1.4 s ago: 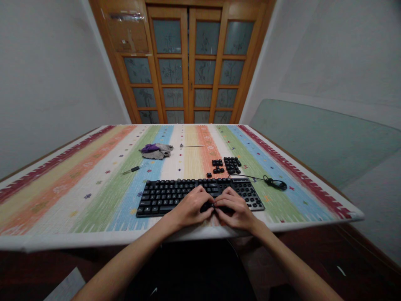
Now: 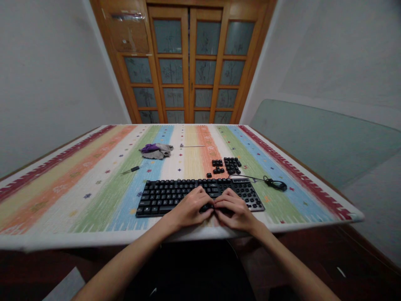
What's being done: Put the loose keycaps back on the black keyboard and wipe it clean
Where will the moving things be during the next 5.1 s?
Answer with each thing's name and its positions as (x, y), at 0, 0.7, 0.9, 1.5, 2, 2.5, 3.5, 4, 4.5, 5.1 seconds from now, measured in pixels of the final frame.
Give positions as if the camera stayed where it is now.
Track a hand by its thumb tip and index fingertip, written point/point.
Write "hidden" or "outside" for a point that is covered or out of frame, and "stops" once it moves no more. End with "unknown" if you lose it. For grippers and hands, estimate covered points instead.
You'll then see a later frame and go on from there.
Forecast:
black keycap: (209, 175) (209, 175) (209, 175) (209, 175) (209, 175) (209, 175) (209, 174) (211, 205) (210, 207) hidden
left hand: (212, 209)/(214, 208) (213, 209)/(215, 208) (212, 211)/(213, 207) (212, 213)/(212, 211) (211, 212)/(209, 208) (203, 214)/(201, 210) (205, 211)/(202, 204) (208, 211)/(209, 205) (209, 210)/(208, 207) (210, 212)/(209, 211)
right hand: (217, 209)/(212, 209) (217, 209)/(212, 209) (217, 208)/(212, 209) (215, 211)/(216, 215) (214, 210)/(214, 214) (208, 200)/(206, 203) (212, 175)/(210, 172) (215, 208)/(211, 209) (214, 210)/(209, 210) (215, 214)/(213, 218)

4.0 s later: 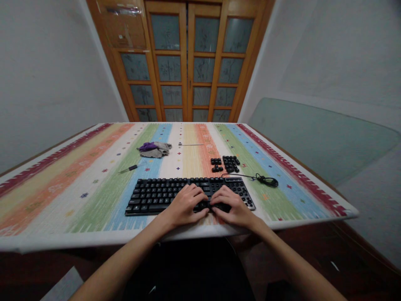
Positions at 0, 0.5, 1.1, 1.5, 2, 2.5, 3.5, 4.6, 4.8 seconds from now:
black keycap: (212, 163) (212, 163) (212, 163) (212, 163) (212, 163) (212, 163) (211, 162) (212, 176) (213, 179)
black keycap: (212, 160) (212, 160) (212, 160) (212, 160) (212, 160) (212, 159) (211, 159) (213, 178) (214, 179)
left hand: (207, 210)/(208, 203) (207, 209)/(207, 205) (209, 210)/(207, 209) (209, 211)/(208, 209) (209, 170)/(210, 168) (212, 164)/(214, 158) (209, 166)/(212, 159) (213, 195)/(214, 192) (212, 189)/(212, 185)
right hand: (214, 207)/(210, 207) (213, 209)/(207, 208) (214, 212)/(211, 216) (214, 211)/(210, 215) (227, 171)/(223, 172) (224, 158)/(222, 160) (222, 163)/(218, 163) (218, 181)/(213, 180) (217, 182)/(213, 181)

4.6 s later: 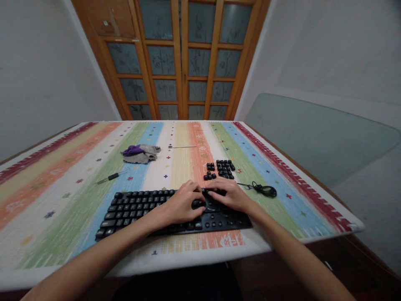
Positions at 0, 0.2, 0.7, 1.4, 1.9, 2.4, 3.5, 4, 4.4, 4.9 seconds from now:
black keycap: (203, 187) (203, 192) (188, 170) (195, 169) (195, 169) (195, 169) (195, 169) (196, 167) (197, 167) (203, 198)
left hand: (204, 209)/(205, 205) (202, 203)/(203, 197) (188, 173)/(191, 172) (192, 167)/(197, 165) (200, 201)/(202, 198) (201, 198)/(203, 198) (204, 198)/(203, 199) (197, 171)/(197, 171) (195, 169)/(199, 169) (202, 201)/(204, 199)
right hand: (209, 193)/(204, 191) (209, 194)/(203, 192) (206, 199)/(201, 197) (206, 198)/(202, 197) (206, 199)/(201, 196) (206, 198)/(201, 197) (205, 200)/(204, 202) (214, 182)/(211, 184) stops

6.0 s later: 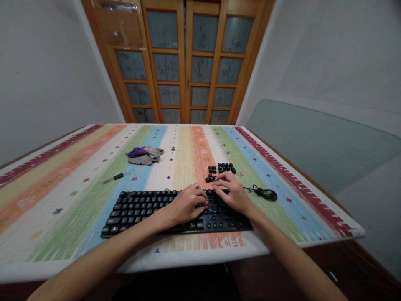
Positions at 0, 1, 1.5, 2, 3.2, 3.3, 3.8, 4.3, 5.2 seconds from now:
black keycap: (210, 167) (210, 167) (210, 168) (210, 168) (210, 165) (210, 167) (209, 193) hidden hidden
left hand: (208, 206)/(207, 210) (209, 210)/(208, 214) (208, 211)/(208, 213) (208, 205)/(207, 206) (205, 201)/(205, 202) (205, 203)/(206, 202) (207, 205)/(208, 206) (210, 207)/(215, 200) (211, 212)/(213, 204)
right hand: (215, 186)/(212, 188) (216, 181)/(214, 184) (212, 168)/(210, 168) (211, 170)/(209, 171) (213, 165)/(209, 164) (213, 168)/(210, 166) (213, 200)/(208, 197) (214, 200)/(210, 201) (214, 177)/(211, 176)

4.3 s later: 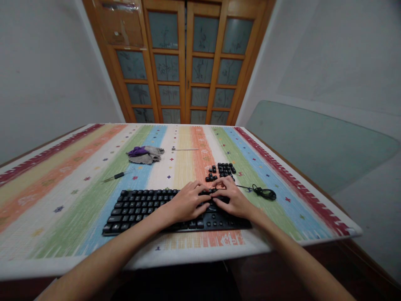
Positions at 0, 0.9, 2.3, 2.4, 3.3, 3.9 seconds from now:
black keycap: (210, 171) (210, 171) (212, 201) (212, 202) hidden hidden
left hand: (210, 206)/(215, 199) (211, 211)/(213, 203) (208, 208)/(208, 206) (208, 208)/(209, 206) (210, 211)/(214, 209) (210, 211)/(213, 211)
right hand: (214, 199)/(210, 200) (214, 176)/(211, 176) (215, 204)/(212, 203) (215, 206)/(212, 206) (214, 208)/(213, 209) (214, 205)/(214, 209)

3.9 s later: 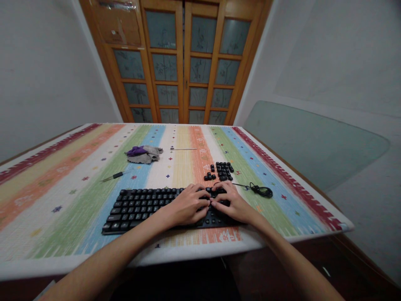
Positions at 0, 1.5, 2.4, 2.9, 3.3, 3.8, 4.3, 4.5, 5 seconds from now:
black keycap: (212, 166) (213, 166) (213, 189) (213, 192) (213, 191) (213, 191) hidden hidden hidden
left hand: (209, 209)/(211, 209) (209, 211)/(210, 210) (210, 212)/(214, 204) (212, 210)/(214, 204) (213, 210)/(215, 203) (214, 211)/(216, 201) (215, 211)/(218, 200) (217, 213)/(217, 199) (218, 216)/(216, 201)
right hand: (212, 204)/(213, 207) (215, 166)/(212, 167) (219, 195)/(214, 194) (218, 197)/(212, 197) (218, 196)/(212, 196) (218, 197)/(212, 197) (218, 199)/(216, 201) stops

